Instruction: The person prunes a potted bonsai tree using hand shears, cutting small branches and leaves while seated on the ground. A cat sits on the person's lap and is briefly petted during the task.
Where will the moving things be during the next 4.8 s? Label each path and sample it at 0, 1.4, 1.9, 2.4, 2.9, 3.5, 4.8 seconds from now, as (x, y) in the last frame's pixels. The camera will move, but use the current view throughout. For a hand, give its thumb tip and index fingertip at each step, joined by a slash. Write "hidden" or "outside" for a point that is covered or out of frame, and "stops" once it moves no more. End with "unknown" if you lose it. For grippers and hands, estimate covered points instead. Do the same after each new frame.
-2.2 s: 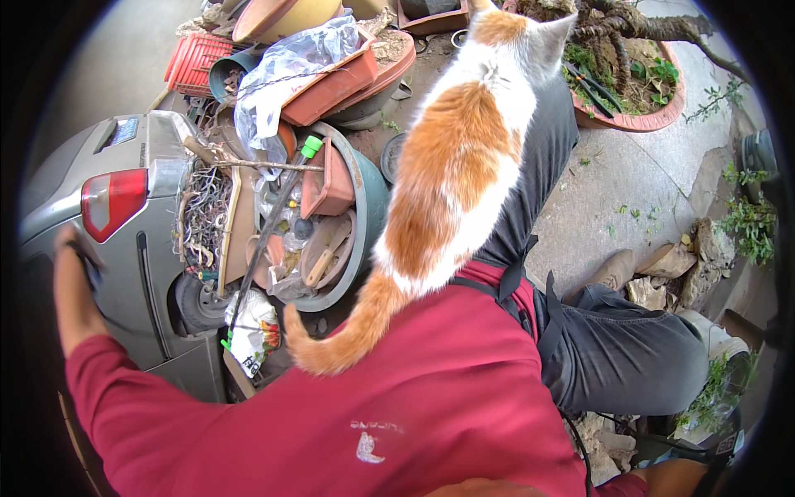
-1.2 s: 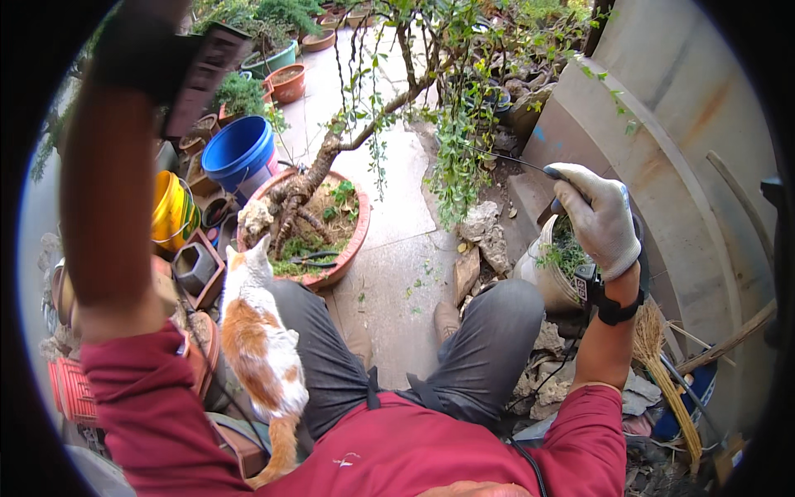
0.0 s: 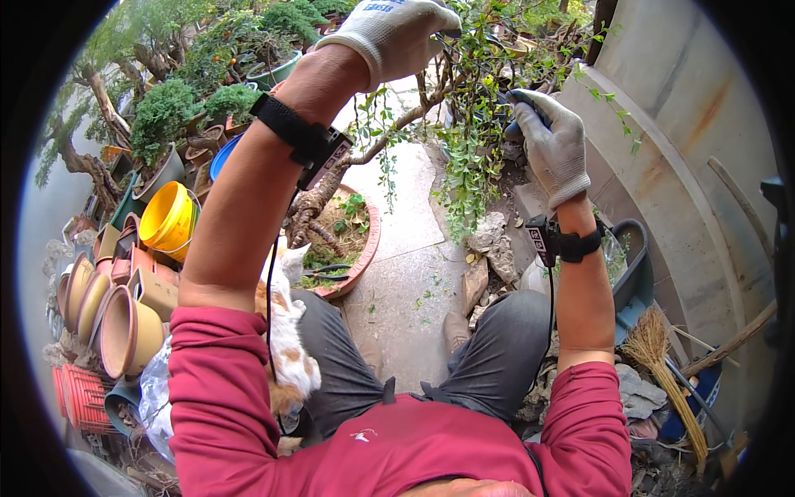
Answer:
dark-handled hand shears: (522, 102) (515, 96) (514, 94) (516, 98) (516, 101) (515, 97) (490, 91)
left hand: (435, 39)/(452, 35) (451, 36)/(443, 38) (436, 37)/(428, 40) (435, 36)/(427, 43) (432, 37)/(431, 44) (431, 41)/(422, 46) (449, 43)/(445, 45)
right hand: (519, 106)/(511, 95) (509, 99)/(501, 90) (507, 97)/(502, 85) (510, 100)/(503, 92) (509, 102)/(500, 93) (510, 100)/(503, 90) (470, 82)/(474, 97)

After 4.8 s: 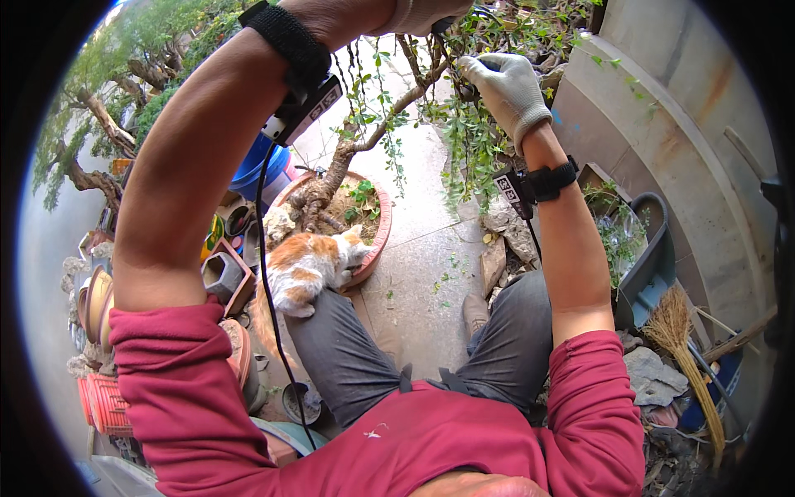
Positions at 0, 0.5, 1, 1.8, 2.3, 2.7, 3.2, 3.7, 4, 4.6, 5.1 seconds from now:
dark-handled hand shears: (484, 63) (505, 48) (501, 47) (505, 48) (498, 49) (494, 53) (496, 54) stops
small black pliers: (442, 24) (443, 18) (436, 9) (442, 10) (446, 10) (443, 12) (441, 5) (434, 8) (430, 16) hidden hidden
left hand: (428, 17)/(425, 20) (421, 18)/(416, 21) (411, 6)/(408, 14) (425, 15)/(417, 16) (419, 7)/(431, 14) (413, 18)/(419, 21) (427, 24)/(442, 17) (431, 19)/(446, 10) (429, 22)/(428, 15) (424, 24)/(414, 12) (421, 24)/(406, 10)
right hand: (462, 56)/(470, 72) (475, 38)/(486, 59) (470, 38)/(480, 55) (473, 41)/(477, 57) (475, 33)/(482, 61) (473, 36)/(482, 58) (476, 39)/(488, 64) (478, 40)/(490, 64) (477, 42)/(484, 56) (478, 39)/(489, 65) (479, 39)/(487, 61)

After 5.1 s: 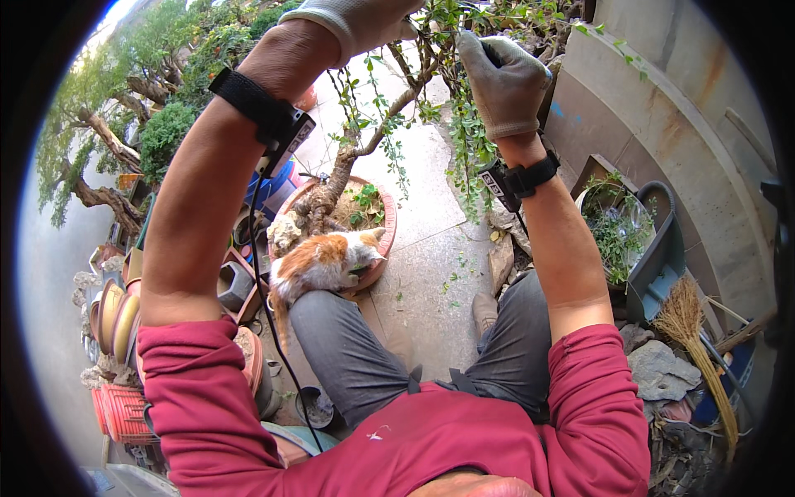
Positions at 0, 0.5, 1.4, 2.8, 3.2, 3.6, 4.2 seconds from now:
dark-handled hand shears: (488, 51) (491, 49) (487, 47) (495, 84) (494, 85) (493, 74) (483, 58)
left hand: (404, 26)/(388, 13) (400, 16)/(389, 11) (402, 21)/(404, 21) (413, 20)/(417, 22) (425, 30)/(422, 34) (436, 18)/(429, 29) (431, 29)/(431, 27)
right hand: (465, 36)/(475, 58) (467, 34)/(475, 55) (467, 37)/(467, 32) (489, 85)/(489, 66) (484, 93)/(481, 79) (476, 84)/(478, 70) (469, 63)/(481, 71)

